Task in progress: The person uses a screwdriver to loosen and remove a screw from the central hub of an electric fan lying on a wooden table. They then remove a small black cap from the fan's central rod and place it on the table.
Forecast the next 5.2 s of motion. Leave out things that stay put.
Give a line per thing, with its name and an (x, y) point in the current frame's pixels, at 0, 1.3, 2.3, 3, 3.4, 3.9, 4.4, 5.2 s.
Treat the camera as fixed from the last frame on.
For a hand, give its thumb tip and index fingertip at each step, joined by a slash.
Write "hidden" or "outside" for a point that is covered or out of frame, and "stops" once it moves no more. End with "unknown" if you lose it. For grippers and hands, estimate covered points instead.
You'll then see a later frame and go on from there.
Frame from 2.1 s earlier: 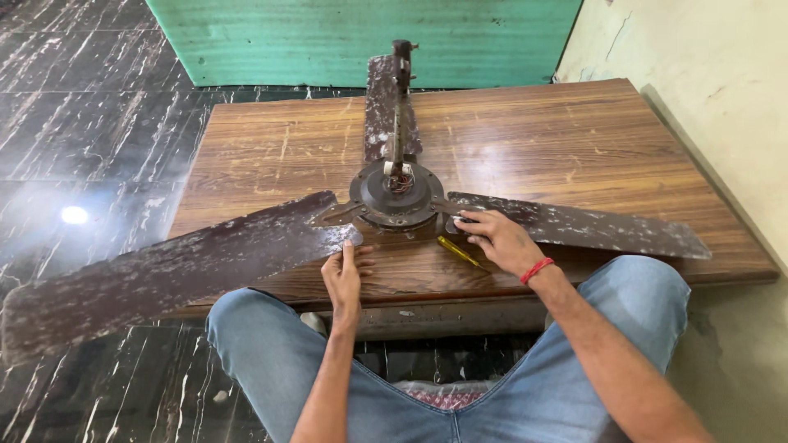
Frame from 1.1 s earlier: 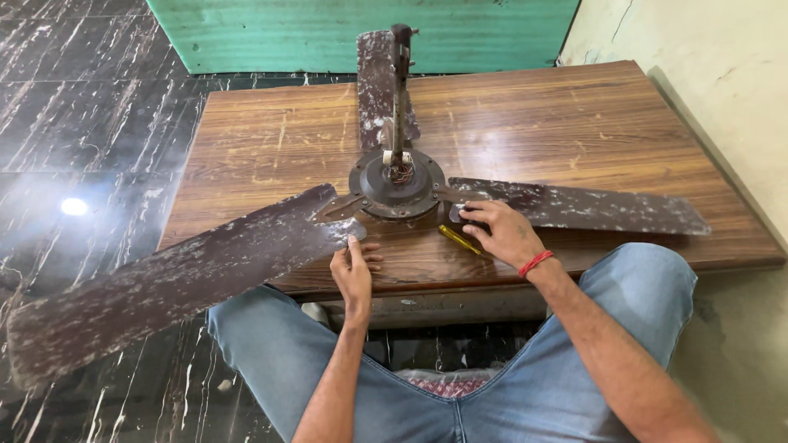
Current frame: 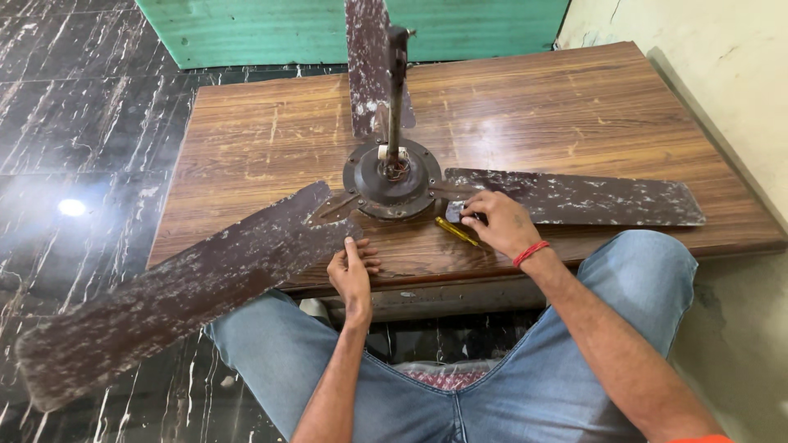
yellow screwdriver: (457, 231) (467, 214) (477, 203) stops
small black shackle cap: (398, 39) (345, 31) (385, 40) (389, 29) (392, 54) (393, 48) (372, 37) (391, 46)
left hand: (348, 238)/(368, 241) (350, 239)/(368, 244) (354, 237)/(360, 250) (349, 213)/(322, 192) (358, 220)/(325, 198) (357, 223)/(331, 204) stops
right hand: (464, 221)/(465, 213) (453, 221)/(448, 207) (460, 211)/(466, 199) (454, 218)/(464, 200) (455, 212)/(464, 197) (459, 215)/(464, 197) (460, 211)/(466, 196) (457, 216)/(460, 200)

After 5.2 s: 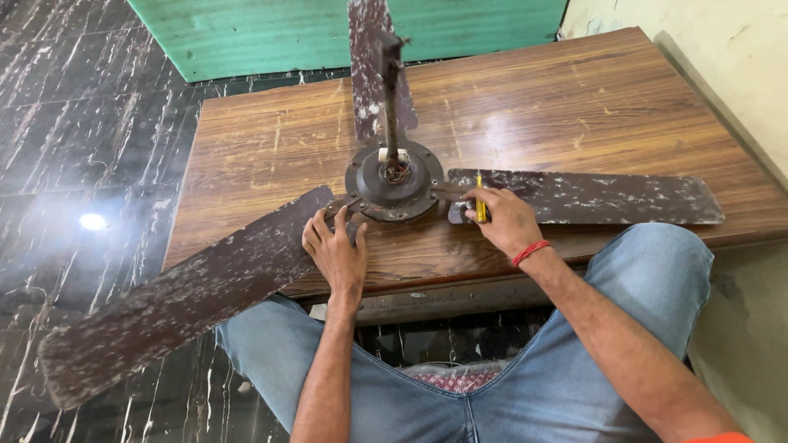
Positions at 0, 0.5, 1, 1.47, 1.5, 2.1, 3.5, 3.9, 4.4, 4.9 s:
small black shackle cap: (390, 48) (361, 37) (389, 44) (409, 27) stops
left hand: (365, 225)/(342, 208) (363, 223)/(344, 210) (360, 219)/(345, 205) (373, 100)/(365, 83) (376, 92)/(367, 75) (382, 66)/(378, 59) (381, 63)/(374, 61) (384, 60)/(372, 63) (381, 61)/(372, 69) (372, 65)/(370, 73)

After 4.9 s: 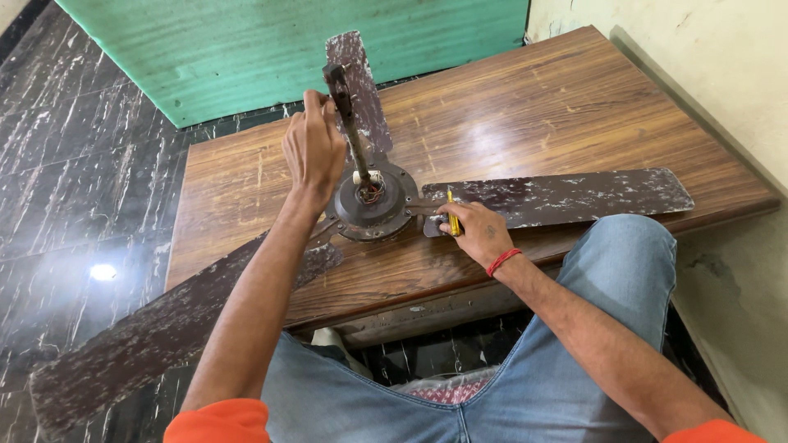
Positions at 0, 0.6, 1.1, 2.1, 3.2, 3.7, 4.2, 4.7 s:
left hand: (329, 103)/(329, 110) (330, 108)/(332, 119) (335, 114)/(334, 119) (337, 112)/(336, 125) (332, 117)/(331, 116) (338, 120)/(331, 116) (336, 114)/(334, 123) (334, 114)/(335, 126)

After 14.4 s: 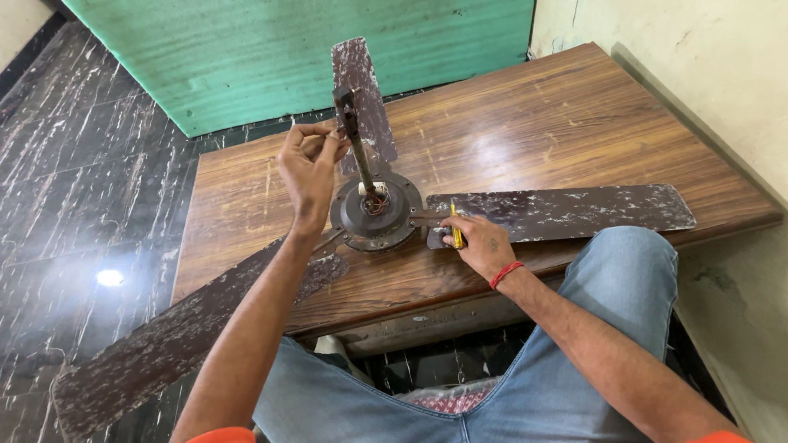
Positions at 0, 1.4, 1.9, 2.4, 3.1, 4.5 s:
small black shackle cap: (343, 100) (348, 98) (341, 107) (330, 62) (378, 272) (382, 269)
left hand: (332, 133)/(330, 129) (320, 122)/(333, 107) (348, 115)/(342, 100) (333, 75)/(332, 57) (378, 266)/(385, 268) (325, 257)/(337, 256)
right hand: (443, 241)/(445, 224) (441, 238)/(446, 224) (442, 240)/(445, 224) (441, 239)/(446, 223) (442, 233)/(444, 220) (459, 243)/(452, 225)

